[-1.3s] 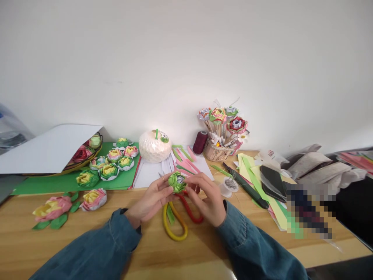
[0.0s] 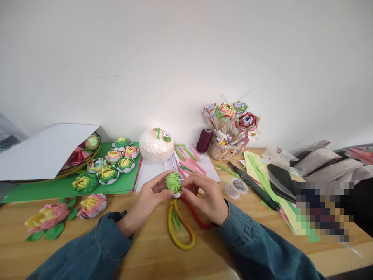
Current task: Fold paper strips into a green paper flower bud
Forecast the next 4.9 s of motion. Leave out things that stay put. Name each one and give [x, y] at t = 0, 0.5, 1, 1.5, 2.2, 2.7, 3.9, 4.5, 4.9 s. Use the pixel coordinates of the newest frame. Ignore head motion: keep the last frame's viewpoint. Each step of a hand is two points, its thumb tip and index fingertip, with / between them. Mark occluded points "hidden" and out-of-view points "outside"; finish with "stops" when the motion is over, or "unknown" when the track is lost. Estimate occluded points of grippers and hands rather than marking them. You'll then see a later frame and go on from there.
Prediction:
left hand: [175, 191]/[174, 171] [176, 193]/[174, 174] [177, 194]/[176, 175] [178, 195]/[176, 176] [176, 191]/[173, 172] [177, 192]/[176, 173] [178, 198]/[178, 177] [178, 198]/[177, 177] [178, 195]/[176, 177]

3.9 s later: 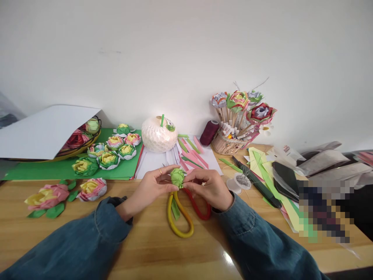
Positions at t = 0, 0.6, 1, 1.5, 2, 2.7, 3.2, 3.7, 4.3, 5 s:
right hand: [182, 184]/[183, 187] [183, 185]/[184, 185] [187, 180]/[183, 181] [183, 182]/[180, 183] [185, 185]/[184, 189] [184, 185]/[184, 189] [183, 187]/[187, 190] [185, 185]/[184, 189] [185, 183]/[182, 186] [187, 181]/[183, 178]

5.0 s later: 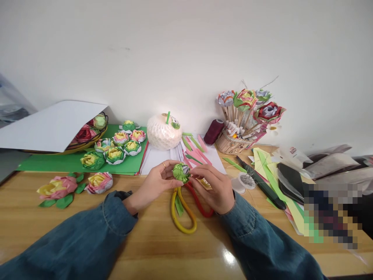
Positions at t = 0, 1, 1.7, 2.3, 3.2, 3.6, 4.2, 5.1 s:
left hand: [184, 184]/[181, 165] [183, 182]/[182, 165] [177, 173]/[185, 159] [183, 186]/[184, 159] [185, 186]/[186, 162] [186, 190]/[188, 164] [186, 192]/[190, 165] [186, 193]/[190, 166]
right hand: [192, 178]/[188, 175] [198, 177]/[193, 173] [190, 180]/[191, 178] [190, 183]/[189, 181] [190, 179]/[186, 181] [190, 183]/[187, 185] [187, 183]/[192, 186] [194, 184]/[187, 188]

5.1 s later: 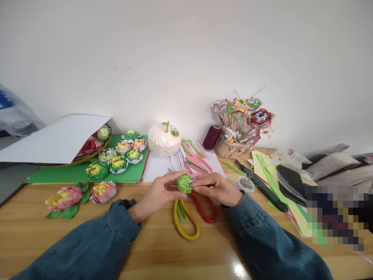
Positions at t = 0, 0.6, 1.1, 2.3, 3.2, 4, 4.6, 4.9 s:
green paper flower bud: [185, 184] [181, 179] [177, 175] [179, 173] [181, 176] [183, 181] stops
left hand: [187, 198]/[189, 172] [184, 190]/[186, 166] [179, 186]/[180, 164] [184, 181]/[181, 163] [184, 183]/[182, 165] [187, 191]/[186, 172] stops
right hand: [193, 189]/[187, 193] [185, 187]/[181, 189] [188, 184]/[183, 178] [188, 176]/[184, 170] [188, 179]/[185, 181] [188, 185]/[188, 186] stops

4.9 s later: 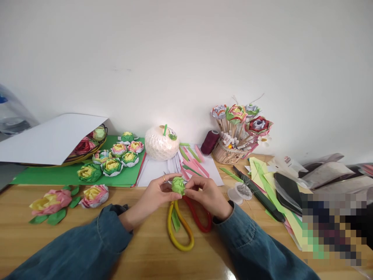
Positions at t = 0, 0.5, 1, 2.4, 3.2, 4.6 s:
left hand: [183, 196]/[182, 176] [182, 196]/[181, 177] [177, 187]/[175, 171] [170, 176]/[183, 179] [168, 175]/[182, 187] [170, 175]/[184, 186]
right hand: [182, 191]/[185, 193] [182, 190]/[185, 192] [190, 187]/[179, 178] [179, 189]/[182, 191] [174, 198]/[174, 188] [180, 182]/[175, 181]

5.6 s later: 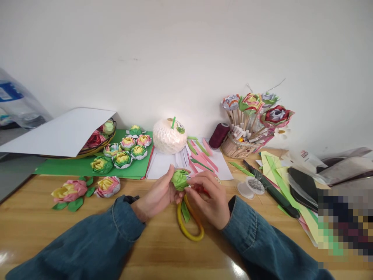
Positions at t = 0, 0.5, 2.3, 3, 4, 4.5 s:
left hand: [175, 165]/[191, 177] [177, 165]/[186, 172] [181, 169]/[187, 175] [184, 172]/[187, 176] stops
right hand: [188, 187]/[187, 184] [188, 185]/[187, 183] [192, 187]/[185, 187] [192, 183]/[186, 184] [187, 189]/[186, 193] [185, 191]/[187, 194]

